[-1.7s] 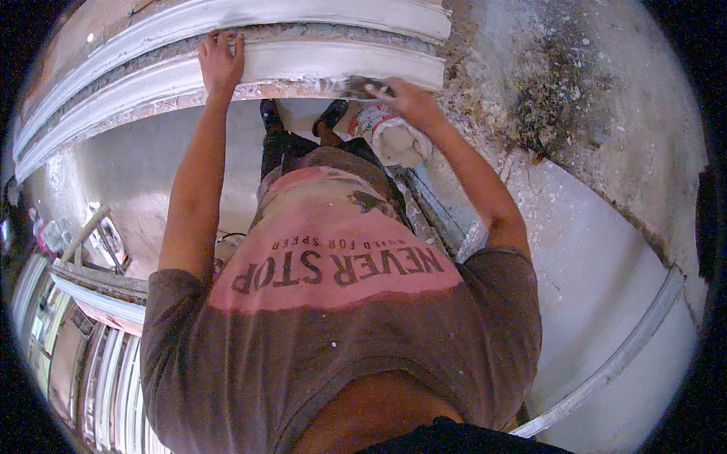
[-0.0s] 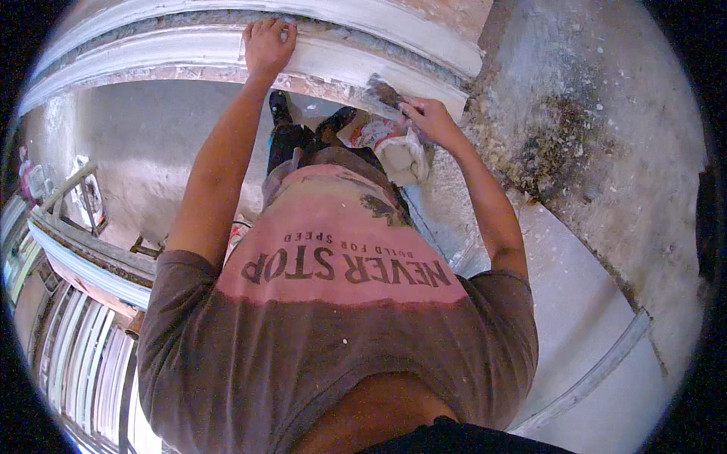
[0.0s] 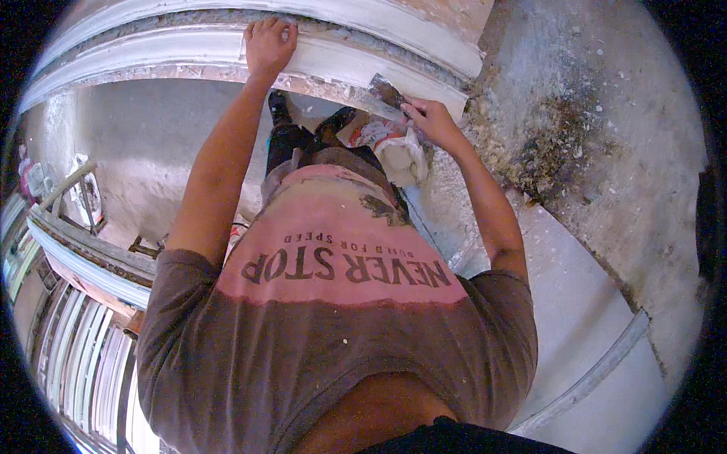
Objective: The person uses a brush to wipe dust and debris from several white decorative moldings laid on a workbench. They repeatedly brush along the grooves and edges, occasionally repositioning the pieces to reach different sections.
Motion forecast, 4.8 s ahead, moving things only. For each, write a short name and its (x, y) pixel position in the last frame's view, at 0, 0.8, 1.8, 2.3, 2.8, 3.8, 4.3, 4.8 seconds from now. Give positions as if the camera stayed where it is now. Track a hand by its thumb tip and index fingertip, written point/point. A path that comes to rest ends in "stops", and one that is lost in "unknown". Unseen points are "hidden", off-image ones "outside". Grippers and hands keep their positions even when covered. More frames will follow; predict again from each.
metal scraper with black and yellow handle: (398, 100) (333, 77) (329, 47) (278, 41) (310, 48) (254, 18) (345, 49) (388, 62)
left hand: (294, 27)/(285, 26) (290, 24)/(285, 19) (310, 89)/(308, 68) (305, 101)/(313, 77) (290, 98)/(298, 85) (259, 18)/(277, 19) (337, 55)/(348, 47) (378, 67)/(381, 60)
right hand: (398, 104)/(398, 94) (342, 85)/(342, 78) (330, 60)/(327, 46) (287, 47)/(283, 36) (308, 58)/(307, 45) (269, 49)/(277, 29) (388, 132)/(384, 127) (422, 159)/(417, 153)

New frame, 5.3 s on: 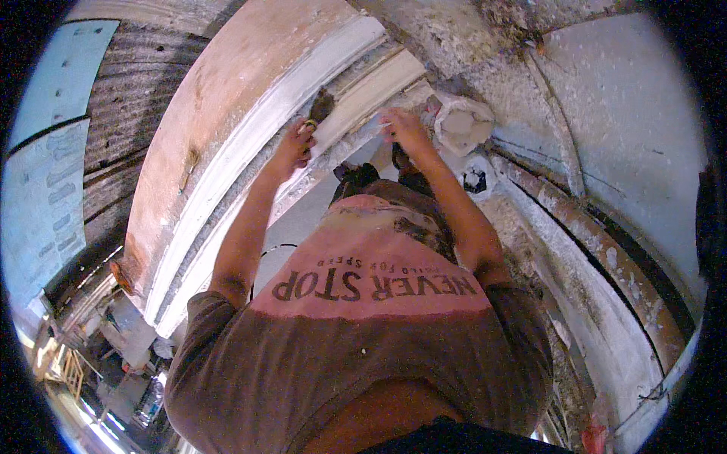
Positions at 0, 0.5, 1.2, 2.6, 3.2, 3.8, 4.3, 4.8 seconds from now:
metal scraper with black and yellow handle: (314, 118) (344, 69) (266, 109) (246, 131) (287, 75) (233, 153) (280, 92) (325, 54)
left hand: (311, 128)/(314, 121) (310, 102)/(287, 85) (319, 107)/(293, 101) (296, 139)/(275, 129) (303, 146)/(276, 127) (229, 151)/(236, 146) (279, 104)/(281, 102) (323, 70)/(323, 64)
right hand: (387, 111)/(381, 112) (347, 85)/(348, 61) (283, 98)/(272, 102) (256, 122)/(248, 125) (286, 83)/(296, 75) (248, 161)/(233, 147) (346, 112)/(342, 103) (397, 90)/(394, 82)

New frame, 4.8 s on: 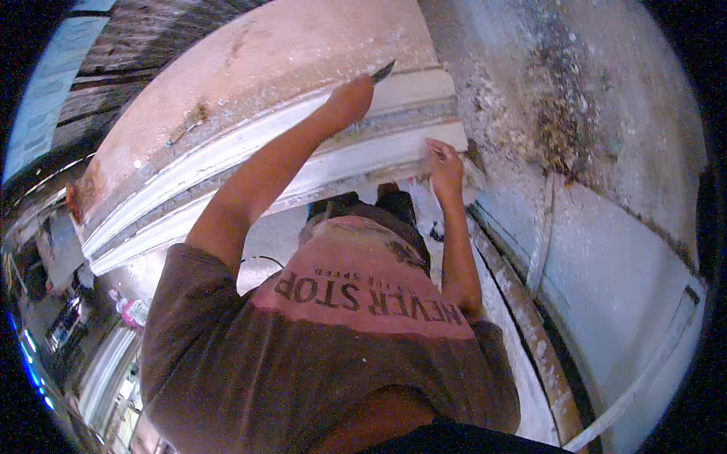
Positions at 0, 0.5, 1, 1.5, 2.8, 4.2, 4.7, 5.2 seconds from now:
metal scraper with black and yellow handle: (375, 77) (457, 76) (444, 76) (469, 97) (451, 100) (334, 122) (257, 164) (185, 196)
left hand: (366, 92)/(367, 85) (450, 102)/(449, 83) (343, 130)/(315, 113) (305, 142)/(287, 122) (270, 132)/(264, 124) (265, 187)/(266, 187) (237, 213)/(243, 208) (250, 219)/(257, 211)
right hand: (429, 150)/(430, 140) (451, 74)/(445, 73) (450, 91)/(444, 73) (479, 107)/(473, 97) (466, 109)/(443, 100) (342, 130)/(336, 114) (265, 165)/(253, 156) (193, 195)/(185, 190)

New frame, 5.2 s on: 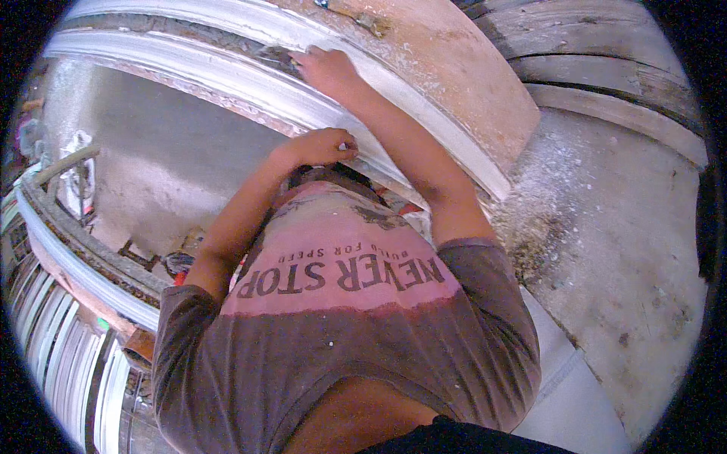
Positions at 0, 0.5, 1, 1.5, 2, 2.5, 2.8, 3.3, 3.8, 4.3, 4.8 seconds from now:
metal scraper with black and yellow handle: (289, 59) (399, 114) (387, 109) (362, 96) (370, 104) (359, 92) (361, 94) (323, 73) (319, 72) (273, 53) (417, 125)
left hand: (354, 155)/(352, 151) (357, 150)/(356, 144) (336, 144)/(335, 137) (318, 131)/(319, 127) (319, 141)/(321, 135) (323, 139)/(326, 133) (316, 134)/(321, 125) (308, 126)/(311, 114) (301, 126)/(302, 117) (300, 121)/(300, 117) (301, 120)/(300, 117)
right hand: (300, 69)/(295, 54) (410, 133)/(397, 116) (400, 123)/(386, 106) (382, 113)/(366, 96) (388, 120)/(369, 103) (372, 109)/(358, 92) (374, 111)/(361, 93) (335, 85)/(324, 70) (334, 89)/(323, 72) (279, 67)/(276, 52) (422, 135)/(424, 121)

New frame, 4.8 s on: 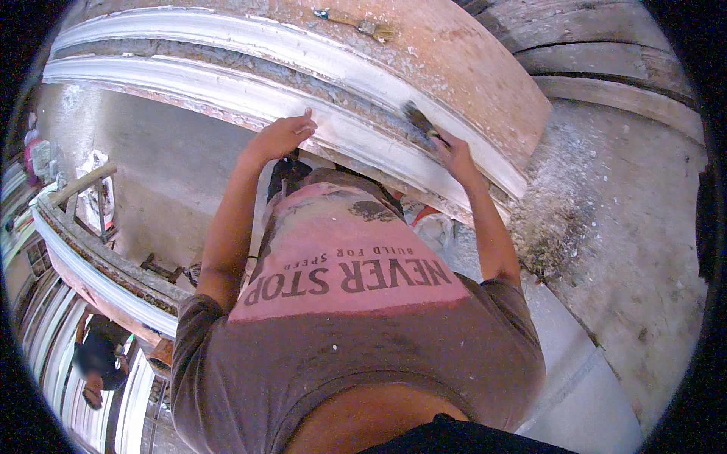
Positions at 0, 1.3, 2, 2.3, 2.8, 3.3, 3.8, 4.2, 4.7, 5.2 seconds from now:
metal scraper with black and yellow handle: (428, 129) (238, 50) (169, 35) (275, 54) (141, 28) (213, 31) (220, 33) (185, 35) (172, 39) (204, 35)
left hand: (312, 130)/(312, 127) (223, 114)/(222, 108) (184, 99)/(188, 92) (162, 88)/(166, 86) (151, 77)/(154, 79) (129, 116)/(137, 113) (147, 76)/(155, 72) (139, 61)/(147, 61) (133, 45)/(145, 43) (192, 43)/(213, 37)
right hand: (434, 140)/(435, 125) (242, 57)/(242, 47) (174, 40)/(179, 33) (269, 62)/(278, 54) (141, 32)/(148, 23) (212, 36)/(216, 29) (216, 42)/(225, 33) (184, 40)/(191, 27) (165, 48)/(176, 37) (164, 78)/(190, 65)

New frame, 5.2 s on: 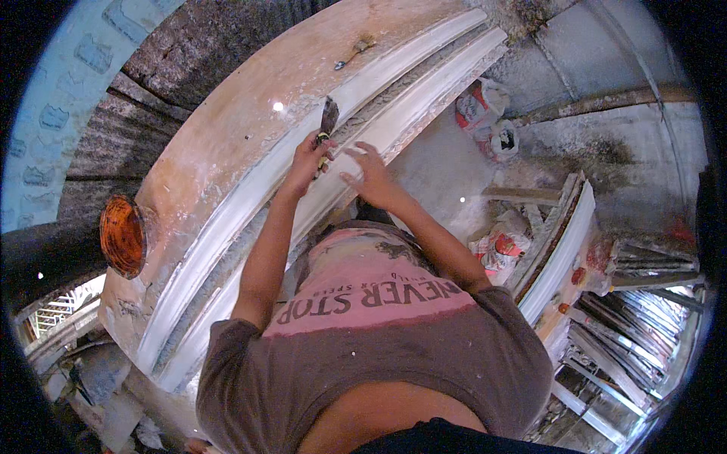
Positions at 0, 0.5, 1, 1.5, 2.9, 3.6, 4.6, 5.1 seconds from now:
metal scraper with black and yellow handle: (324, 134) (329, 106) (345, 90) (370, 71) (374, 69) (429, 99) (444, 89) (440, 89)
left hand: (328, 142)/(327, 132) (325, 115)/(324, 107) (349, 93)/(346, 89) (372, 78)/(367, 76) (375, 75)/(371, 71) (430, 105)/(426, 100) (444, 103)/(438, 98) (441, 94)/(440, 99)
right hand: (343, 176)/(349, 149) (412, 173)/(414, 158) (443, 156)/(444, 145) (426, 137)/(425, 126) (445, 164)/(446, 152) (462, 117)/(459, 110) (468, 160)/(465, 152) (463, 151)/(460, 144)

